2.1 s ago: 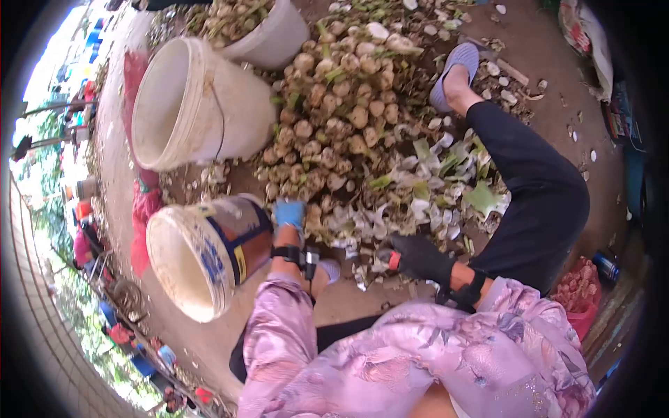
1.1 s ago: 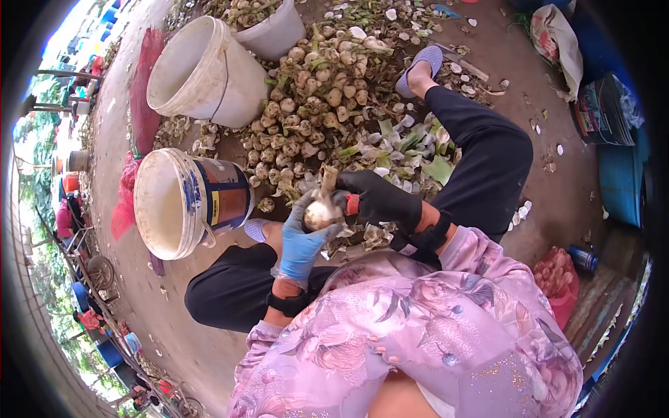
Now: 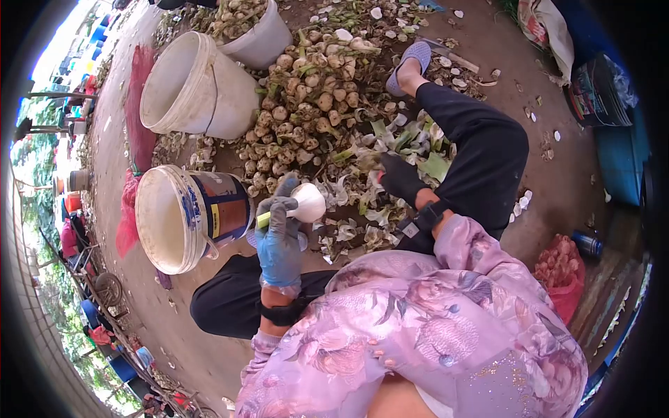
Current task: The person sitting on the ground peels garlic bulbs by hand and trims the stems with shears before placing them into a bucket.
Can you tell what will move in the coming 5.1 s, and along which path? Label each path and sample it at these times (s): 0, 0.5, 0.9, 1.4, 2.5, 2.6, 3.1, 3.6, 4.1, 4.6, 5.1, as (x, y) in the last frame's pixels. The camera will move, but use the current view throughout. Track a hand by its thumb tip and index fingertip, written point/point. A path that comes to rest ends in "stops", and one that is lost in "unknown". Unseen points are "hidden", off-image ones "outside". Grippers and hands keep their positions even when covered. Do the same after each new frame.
small red-handled cutting tool: (342, 207) (333, 228) (339, 220) (346, 211) (326, 196) (318, 202) (332, 212) (338, 198) (333, 228) (338, 230) (348, 205)
garlic bulb with stem: (305, 203) (303, 231) (294, 220) (148, 96) hidden hidden hidden hidden hidden hidden hidden
garlic bulb with stem: hidden hidden hidden hidden (298, 205) (301, 215) (309, 223) (303, 214) (306, 220) stops
left hand: (278, 205)/(291, 202) (297, 214)/(303, 210) (256, 205)/(283, 199) (146, 124)/(158, 104) (306, 203)/(291, 192) (316, 215)/(297, 200) (321, 222)/(302, 208) (297, 206)/(313, 203) (290, 208)/(311, 217) (294, 203)/(318, 220) (296, 204)/(319, 218)
right hand: (370, 172)/(371, 167) (326, 236)/(329, 225) (359, 215)/(356, 207) (336, 209)/(333, 205) (305, 194)/(308, 199) (300, 203)/(304, 204) (320, 210)/(317, 206) (332, 191)/(334, 182) (325, 226)/(328, 214) (328, 223)/(335, 212) (334, 200)/(336, 191)

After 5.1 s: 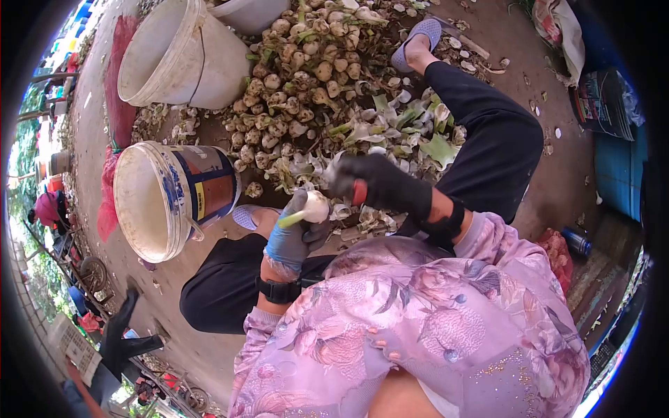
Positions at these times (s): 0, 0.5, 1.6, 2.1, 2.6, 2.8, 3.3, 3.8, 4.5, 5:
small red-handled cutting tool: (359, 192) (363, 171) (348, 218) (363, 193) (366, 186) (354, 189) (354, 159) (355, 184) (357, 193) (365, 180)
garlic bulb with stem: (315, 208) (315, 220) (311, 213) (301, 210) (158, 96) (127, 45) hidden hidden hidden hidden
garlic bulb with stem: hidden hidden hidden hidden hidden hidden (297, 135) (311, 199) stops
left hand: (298, 190)/(324, 206) (301, 205)/(312, 206) (330, 226)/(312, 201) (272, 200)/(299, 200) (182, 108)/(193, 99) (223, 85)/(228, 97) (275, 131)/(284, 133) (330, 200)/(303, 177) (274, 203)/(315, 188) (282, 198)/(307, 181)
right hand: (343, 186)/(345, 175) (344, 184)/(345, 172) (337, 216)/(340, 204) (342, 199)/(340, 211) (356, 180)/(355, 172) (343, 181)/(343, 174) (341, 149)/(344, 128) (328, 181)/(324, 176) (335, 193)/(324, 181) (345, 211)/(334, 201)

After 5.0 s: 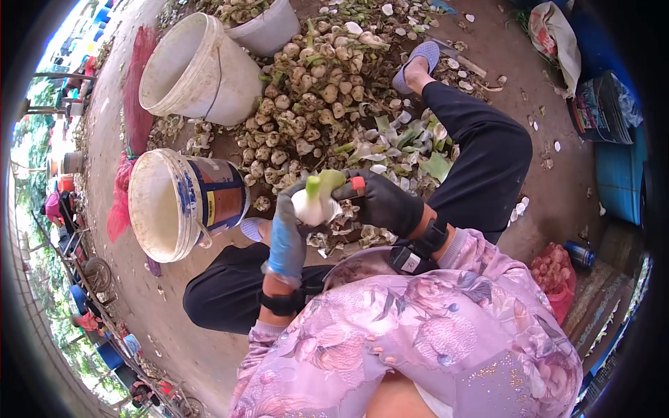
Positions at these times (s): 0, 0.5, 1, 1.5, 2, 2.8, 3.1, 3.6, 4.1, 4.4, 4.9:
small red-handled cutting tool: (358, 186) (360, 193) (344, 207) (337, 211) (338, 226) (345, 188) (345, 172) (348, 203) (357, 181) (355, 179) (341, 221)
garlic bulb with stem: (310, 206) (306, 200) (298, 219) (302, 214) (253, 166) hidden hidden hidden hidden hidden hidden
garlic bulb with stem: hidden hidden hidden hidden hidden hidden (312, 167) (314, 207) (315, 201) (311, 206) (310, 215)
left hand: (284, 199)/(307, 188) (284, 195)/(296, 175) (274, 205)/(296, 194) (287, 198)/(290, 188) (233, 155)/(244, 146) (281, 156)/(270, 151) (313, 171)/(304, 159) (330, 216)/(315, 191) (293, 195)/(307, 189) (296, 195)/(307, 186) (312, 205)/(314, 198)
right hand: (340, 214)/(330, 204) (350, 184)/(348, 172) (344, 213)/(339, 208) (334, 217)/(337, 214) (335, 221)/(327, 216) (340, 181)/(338, 181) (329, 166)/(334, 162) (333, 204)/(330, 194) (342, 209)/(333, 200) (354, 180)/(350, 177) (331, 227)/(333, 217)

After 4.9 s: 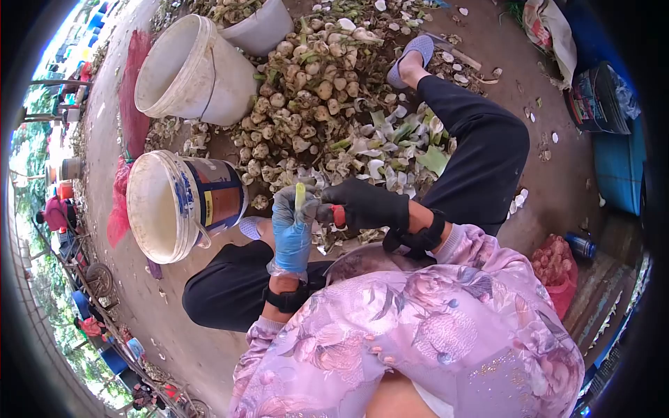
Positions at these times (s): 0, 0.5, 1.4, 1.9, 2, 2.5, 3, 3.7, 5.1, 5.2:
small red-handled cutting tool: (338, 215) (357, 193) (341, 212) (342, 193) (340, 189) (331, 168) (350, 178) (359, 192) (358, 203) (358, 202)
garlic bulb with stem: (306, 210) (292, 205) (195, 114) hidden hidden hidden hidden hidden hidden hidden
garlic bulb with stem: hidden hidden hidden hidden hidden (301, 164) (327, 191) (311, 230) (275, 199) (264, 195)
left hand: (308, 200)/(309, 193) (270, 189)/(285, 189) (175, 111)/(200, 100) (268, 150)/(256, 150) (268, 147)/(254, 147) (306, 166)/(298, 155) (330, 176)/(333, 180) (274, 198)/(309, 200) (253, 185)/(268, 179) (231, 183)/(251, 177)
right hand: (328, 222)/(330, 212) (350, 197)/(355, 192) (335, 212)/(332, 208) (336, 189)/(339, 187) (334, 185)/(336, 184) (332, 175)/(332, 173) (346, 176)/(349, 182) (348, 234)/(333, 216) (357, 200)/(361, 197) (359, 199)/(358, 195)

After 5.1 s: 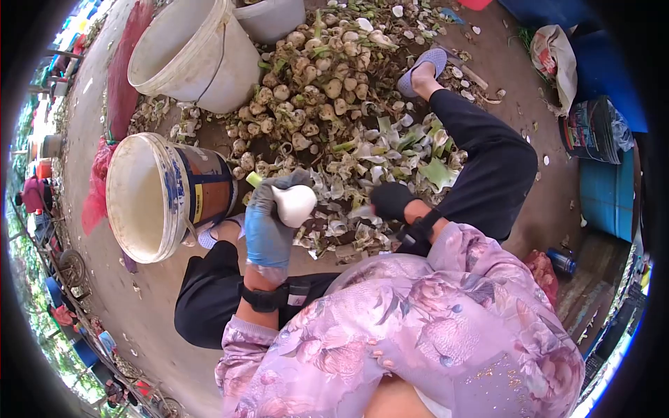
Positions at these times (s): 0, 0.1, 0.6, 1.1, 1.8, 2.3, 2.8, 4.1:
small red-handled cutting tool: (366, 211) (366, 209) (307, 179) (292, 160) (367, 193) (360, 192) (363, 186) (374, 197)
garlic bulb with stem: (295, 204) (281, 197) hidden hidden hidden hidden hidden hidden
garlic bulb with stem: hidden hidden hidden (282, 156) (340, 199) (325, 197) (309, 204) (323, 191)
left hand: (270, 185)/(287, 180) (242, 181)/(266, 175) (219, 199)/(247, 187) (255, 190)/(271, 188) (358, 215)/(339, 181) (344, 209)/(323, 176) (288, 179)/(320, 178) (298, 173)/(315, 175)
right hand: (365, 208)/(369, 204) (367, 207)/(366, 202) (304, 176)/(308, 174) (288, 163)/(283, 147) (348, 186)/(351, 181) (342, 189)/(340, 176) (339, 194)/(330, 187) (366, 198)/(369, 195)

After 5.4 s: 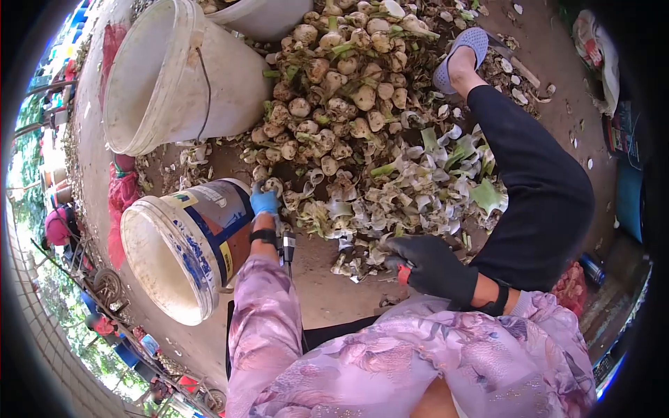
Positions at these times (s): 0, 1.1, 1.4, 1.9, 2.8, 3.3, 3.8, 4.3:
small red-handled cutting tool: (402, 274) (452, 343) (444, 344) (464, 331) (432, 323) (419, 300) (416, 260) (414, 306)
garlic bulb with stem: (272, 186) (408, 366) (400, 364) (398, 345) (392, 325) (381, 315) (383, 319) (238, 245)
left hand: (276, 188)/(268, 181) (431, 358)/(407, 357) (416, 365)/(390, 356) (365, 315)/(396, 304) (399, 308)/(394, 299) (368, 313)/(372, 287) (356, 316)/(370, 290) (172, 251)/(207, 217)
right hand: (396, 268)/(387, 251) (436, 356)/(425, 340) (429, 354)/(421, 338) (447, 345)/(438, 345) (419, 328)/(410, 311) (406, 301)/(411, 281) (426, 264)/(428, 256) (413, 308)/(406, 301)

